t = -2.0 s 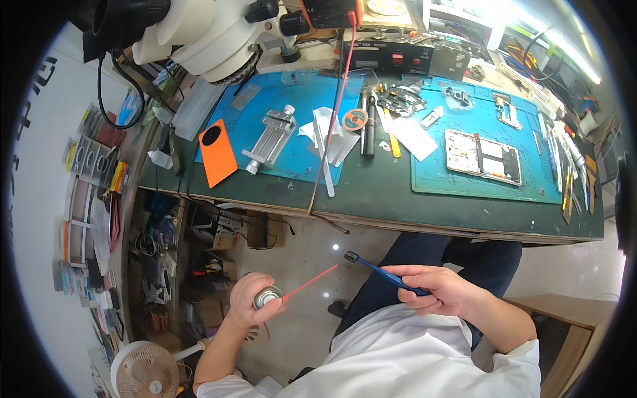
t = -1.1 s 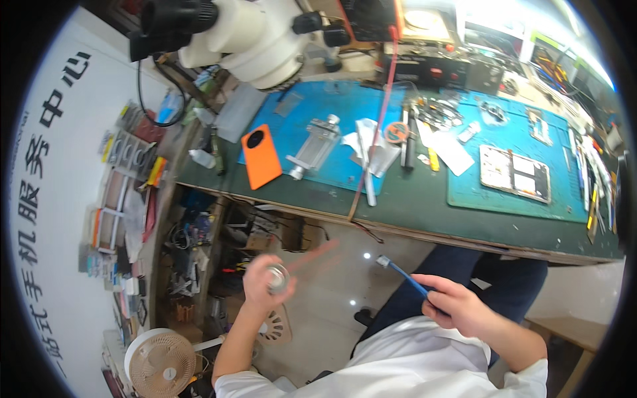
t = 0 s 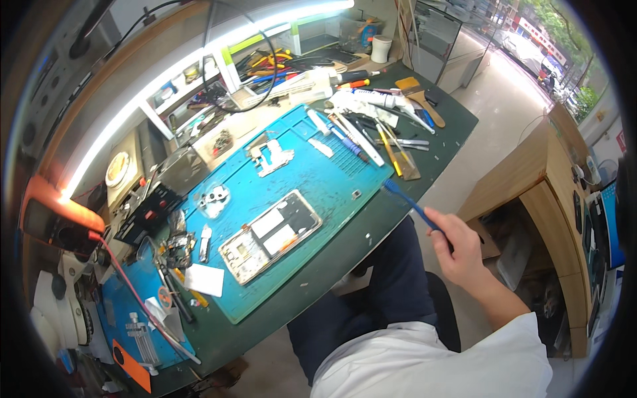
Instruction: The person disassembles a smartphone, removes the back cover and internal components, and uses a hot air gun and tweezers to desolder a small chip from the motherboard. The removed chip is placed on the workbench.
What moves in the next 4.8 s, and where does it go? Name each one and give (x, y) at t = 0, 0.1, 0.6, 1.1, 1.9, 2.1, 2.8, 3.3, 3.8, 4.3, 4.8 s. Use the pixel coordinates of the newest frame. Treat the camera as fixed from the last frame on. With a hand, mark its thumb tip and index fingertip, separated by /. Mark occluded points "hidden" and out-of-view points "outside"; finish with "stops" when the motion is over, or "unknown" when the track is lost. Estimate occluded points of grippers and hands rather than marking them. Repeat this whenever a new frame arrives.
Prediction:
blue toothbrush: (419, 211) (431, 195) (407, 202) (401, 205) (404, 198) (412, 182) (414, 196) (412, 199) (405, 204) (417, 179) (417, 130)
right hand: (432, 236)/(425, 213) (443, 219)/(435, 196) (433, 217)/(418, 199) (433, 219)/(411, 202) (442, 206)/(414, 185) (447, 197)/(416, 181) (448, 201)/(419, 186) (442, 203)/(417, 193) (441, 205)/(415, 194) (445, 193)/(419, 179) (432, 145)/(419, 128)

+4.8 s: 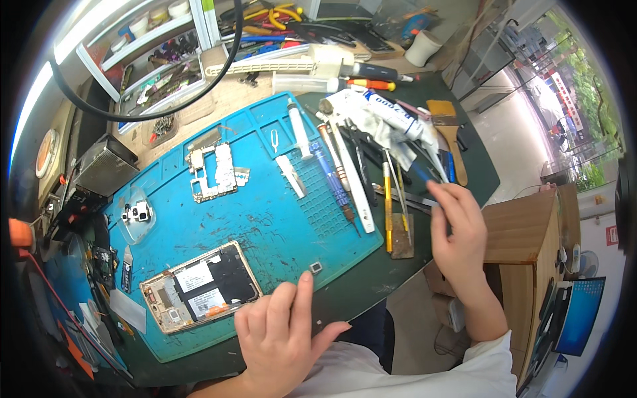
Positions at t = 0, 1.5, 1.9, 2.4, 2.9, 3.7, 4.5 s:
silver metal tweezers: (104, 356) (104, 356) (104, 356) (104, 356) (97, 351) (253, 369) (380, 294)
left hand: (336, 324)/(305, 283) (309, 278)/(315, 258) (322, 290)/(328, 283) (364, 341)/(349, 334) (127, 354)/(113, 353) (250, 388)/(227, 386) (321, 312)/(307, 278)
right hand: (442, 210)/(437, 185) (423, 162)/(430, 165) (399, 190)/(402, 188) (384, 196)/(382, 185) (407, 184)/(402, 164) (321, 356)/(307, 369) (349, 303)/(354, 278)

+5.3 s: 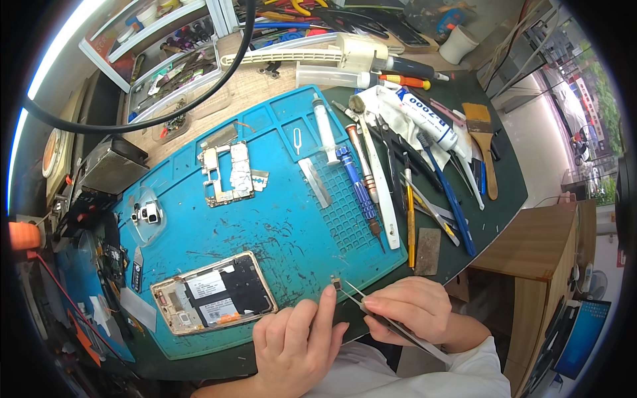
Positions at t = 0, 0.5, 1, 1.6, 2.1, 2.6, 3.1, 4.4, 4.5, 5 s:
right hand: (366, 315)/(368, 301) (367, 313)/(366, 301) (365, 316)/(368, 301) (365, 315)/(362, 305) (358, 321)/(356, 309) (359, 321)/(358, 306) (362, 318)/(362, 302) (370, 307)/(367, 294) stops

